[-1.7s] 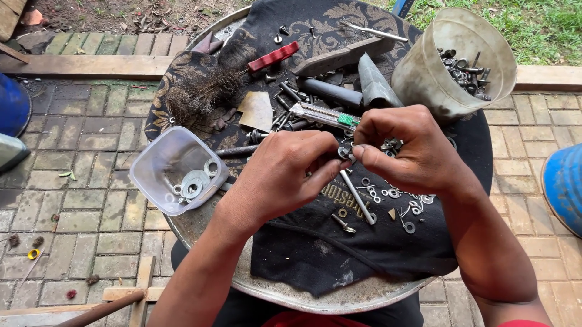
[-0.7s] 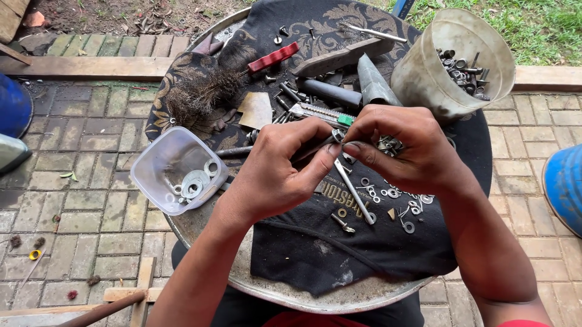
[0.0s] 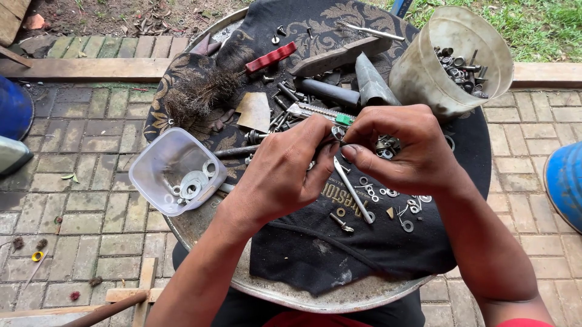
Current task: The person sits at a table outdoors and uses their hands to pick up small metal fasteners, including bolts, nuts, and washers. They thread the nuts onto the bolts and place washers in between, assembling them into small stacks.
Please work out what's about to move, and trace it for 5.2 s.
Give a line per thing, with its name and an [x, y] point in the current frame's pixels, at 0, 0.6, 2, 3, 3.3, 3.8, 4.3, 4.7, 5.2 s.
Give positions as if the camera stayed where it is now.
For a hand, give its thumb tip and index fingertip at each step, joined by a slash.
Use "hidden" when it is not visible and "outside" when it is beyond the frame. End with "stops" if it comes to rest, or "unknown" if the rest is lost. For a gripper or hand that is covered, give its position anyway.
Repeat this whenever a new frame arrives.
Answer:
small metal bolt with washer: [338, 134] [345, 141] [343, 145] stops
left hand: [332, 149]/[324, 149] [343, 149]/[339, 141] [340, 150]/[342, 143] [339, 149]/[341, 144] stops
right hand: [343, 145]/[350, 148] [357, 145]/[366, 153] [354, 140]/[366, 148] [354, 139]/[368, 148] [356, 141]/[363, 149] [352, 139]/[366, 147] [352, 137]/[365, 145] [351, 139]/[364, 148] [354, 141]/[367, 151]

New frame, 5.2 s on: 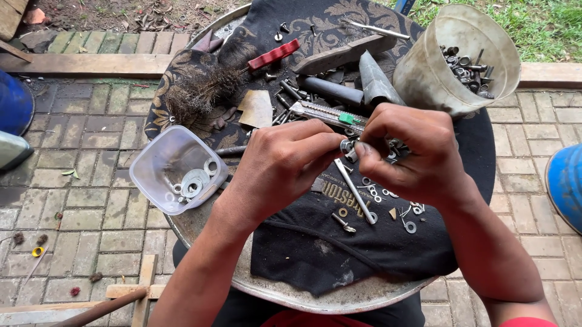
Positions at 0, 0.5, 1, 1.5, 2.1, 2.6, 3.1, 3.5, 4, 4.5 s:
small metal bolt with washer: [346, 145] [347, 148] [347, 147] [347, 148] [347, 150] [344, 155] [341, 159] stops
left hand: [343, 148]/[342, 146] [339, 149]/[341, 146] [342, 151]/[344, 147] [343, 152]/[346, 145] [343, 152]/[342, 149] [343, 153]/[338, 153] [341, 156]/[332, 157] [345, 158]/[328, 156] [343, 159]/[326, 158] [346, 159]/[324, 160]
right hand: [358, 140]/[371, 151] [359, 146]/[367, 152] [361, 143]/[368, 150] [358, 144]/[366, 153] [358, 146]/[369, 153] [356, 152]/[362, 159] [351, 158]/[360, 165] stops

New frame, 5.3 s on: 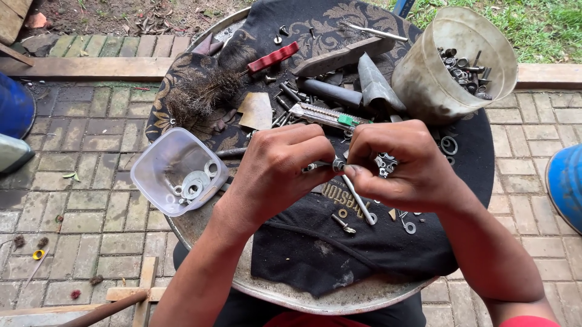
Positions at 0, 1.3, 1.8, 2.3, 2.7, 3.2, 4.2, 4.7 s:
left hand: [347, 163]/[322, 163] [344, 150]/[322, 156] [338, 149]/[315, 159] [341, 150]/[313, 160] [343, 151]/[318, 159] [344, 150]/[322, 156] [342, 152]/[326, 159] [341, 151]/[332, 156]
right hand: [345, 162]/[360, 172] [349, 152]/[365, 161] [349, 158]/[355, 165] [348, 156]/[357, 164] [351, 152]/[359, 159] [345, 150]/[358, 159] [350, 146]/[360, 152] [351, 150]/[359, 158]

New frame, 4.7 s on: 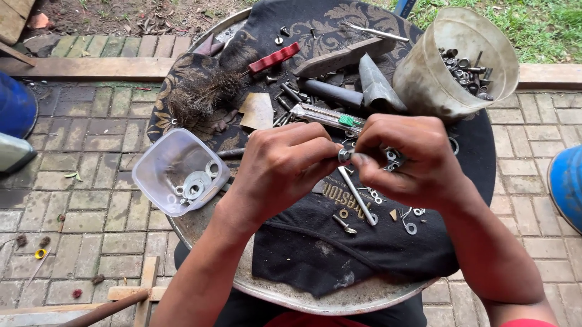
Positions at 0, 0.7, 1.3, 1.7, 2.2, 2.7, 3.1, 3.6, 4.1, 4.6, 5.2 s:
small metal bolt with washer: [344, 155] [347, 157] [348, 157] [350, 160] stops
left hand: [343, 152]/[334, 156] [346, 155]/[340, 156] [349, 157]/[341, 155] [350, 159]/[348, 153] [351, 169]/[353, 160] [351, 168]/[352, 160] [353, 170]/[351, 164] [352, 170]/[352, 162] [353, 173]/[349, 164] stops
right hand: [353, 150]/[361, 158] [356, 151]/[363, 158] [366, 153]/[373, 162] [361, 156]/[371, 163] [358, 160]/[367, 166] [353, 165]/[366, 164] [356, 167]/[367, 167] [355, 167]/[370, 168] [355, 162]/[365, 163] [358, 156]/[368, 160] [356, 157]/[366, 161]

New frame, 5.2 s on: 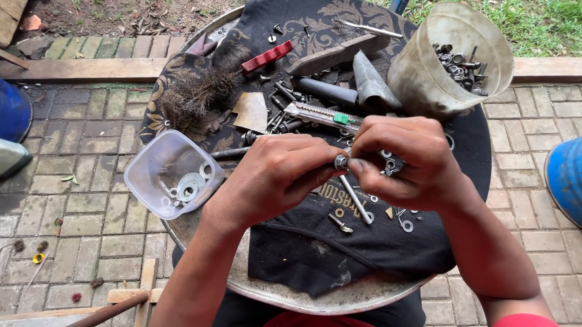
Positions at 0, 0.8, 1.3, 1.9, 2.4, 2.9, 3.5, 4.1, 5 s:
small metal bolt with washer: [341, 163] [331, 140] [349, 165] [342, 167] [348, 154] [341, 162] [339, 157] [331, 158] [334, 162]
left hand: [342, 171]/[336, 165] [336, 149]/[345, 142] [354, 174]/[358, 158] [341, 171]/[352, 161] [344, 160]/[353, 153] [341, 172]/[345, 157] [340, 165]/[341, 154] [331, 165]/[332, 150] [332, 169]/[319, 160]
right hand: [347, 157]/[357, 161] [355, 105]/[363, 113] [347, 107]/[350, 102] [341, 107]/[344, 101] [340, 102]/[336, 96] [340, 101]/[344, 99] [344, 111]/[348, 106] [344, 164]/[346, 165] [344, 167]/[347, 161]

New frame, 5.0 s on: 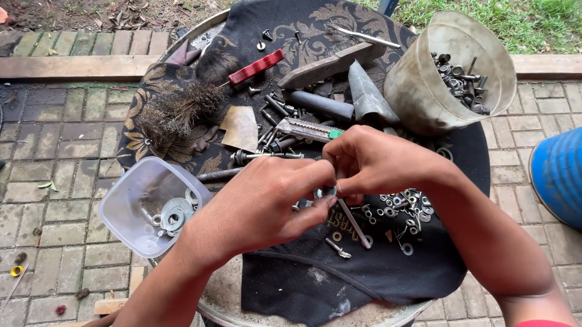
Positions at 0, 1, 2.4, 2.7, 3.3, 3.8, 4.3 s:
left hand: [329, 204]/[315, 194] [330, 203]/[314, 197] [333, 209]/[345, 200] [334, 210]/[347, 199] [336, 211]/[347, 199] [350, 206]/[347, 188] [331, 191]/[326, 180]
right hand: [341, 192]/[344, 187] [331, 194]/[340, 186] [342, 197]/[346, 187] [330, 195]/[342, 188] [340, 160]/[335, 157] [367, 176]/[360, 175] [339, 189]/[340, 187]

